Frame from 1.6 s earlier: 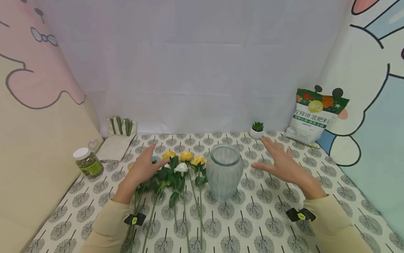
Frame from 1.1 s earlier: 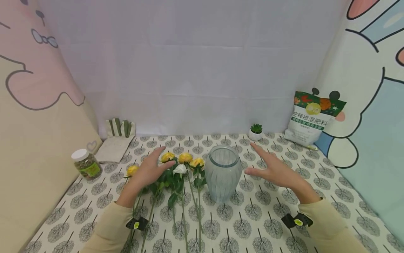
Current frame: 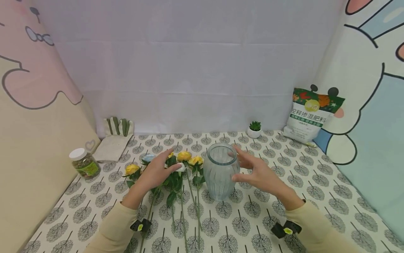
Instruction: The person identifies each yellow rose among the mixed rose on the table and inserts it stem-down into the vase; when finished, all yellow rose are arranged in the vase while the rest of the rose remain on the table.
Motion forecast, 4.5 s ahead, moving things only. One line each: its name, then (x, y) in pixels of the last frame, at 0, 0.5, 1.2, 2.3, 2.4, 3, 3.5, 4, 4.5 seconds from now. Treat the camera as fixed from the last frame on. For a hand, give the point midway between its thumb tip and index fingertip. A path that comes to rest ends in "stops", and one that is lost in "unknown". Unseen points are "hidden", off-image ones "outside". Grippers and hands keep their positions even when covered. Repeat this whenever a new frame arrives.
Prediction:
yellow rose with leafy stem: (198, 181) (198, 181) (198, 181) (189, 164) (189, 162) (179, 149) (167, 140) (160, 127) (177, 134)
left hand: (176, 156) (190, 160) (195, 172) (185, 146) (185, 144) (167, 131) (148, 122) (134, 120) (156, 128)

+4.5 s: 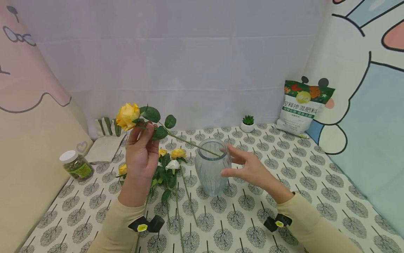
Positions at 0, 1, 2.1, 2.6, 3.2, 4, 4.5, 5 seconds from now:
yellow rose with leafy stem: (165, 132) (198, 135) (205, 140) stops
left hand: (144, 127) (189, 127) (200, 131) (201, 133) (197, 135) (177, 146) (178, 157) (182, 159)

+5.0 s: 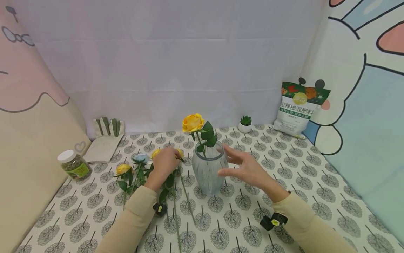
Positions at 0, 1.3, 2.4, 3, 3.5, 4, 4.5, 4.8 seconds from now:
yellow rose with bare stem: (182, 179) (185, 166) (181, 152) (181, 151) (180, 148) (172, 143) (162, 135) (159, 133)
left hand: (179, 159) (184, 149) (171, 132) (170, 131) (170, 130) (155, 124) (138, 119) (134, 117)

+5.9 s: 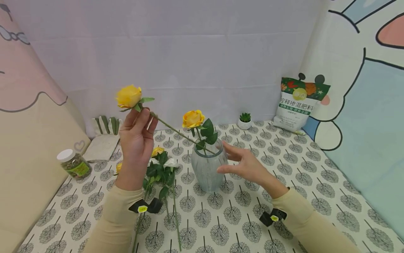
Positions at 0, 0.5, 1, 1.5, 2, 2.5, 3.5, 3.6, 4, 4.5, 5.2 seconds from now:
yellow rose with bare stem: (165, 124) (177, 126) (185, 132) (190, 132) (198, 135) (201, 140) stops
left hand: (141, 109) (160, 113) (172, 119) (181, 120) (191, 125) (198, 130) (182, 134) (177, 133) (158, 139) (156, 153) (160, 158)

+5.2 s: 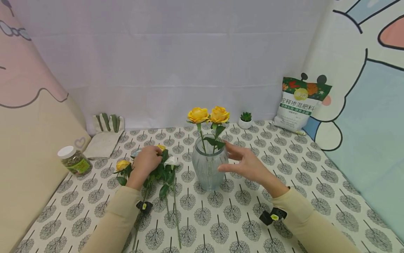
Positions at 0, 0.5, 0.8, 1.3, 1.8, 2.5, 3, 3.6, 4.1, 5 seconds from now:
yellow rose with leafy stem: (163, 174) (163, 173) (164, 168) (163, 161) (159, 157) (152, 149) (155, 147) (148, 134) (138, 128) (147, 116)
left hand: (161, 156) (163, 157) (163, 153) (156, 146) (154, 139) (145, 132) (147, 128) (131, 120) (117, 115) (124, 101)

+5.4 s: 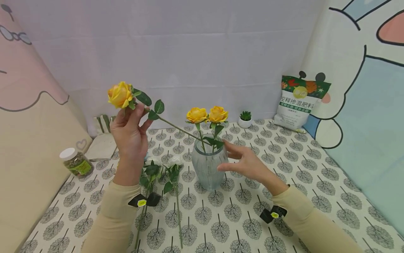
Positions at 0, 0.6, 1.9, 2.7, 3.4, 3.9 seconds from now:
yellow rose with leafy stem: (158, 117) (171, 120) (192, 130) (196, 134) (202, 139) (202, 140)
left hand: (138, 104) (153, 106) (181, 117) (188, 120) (196, 126) (198, 131)

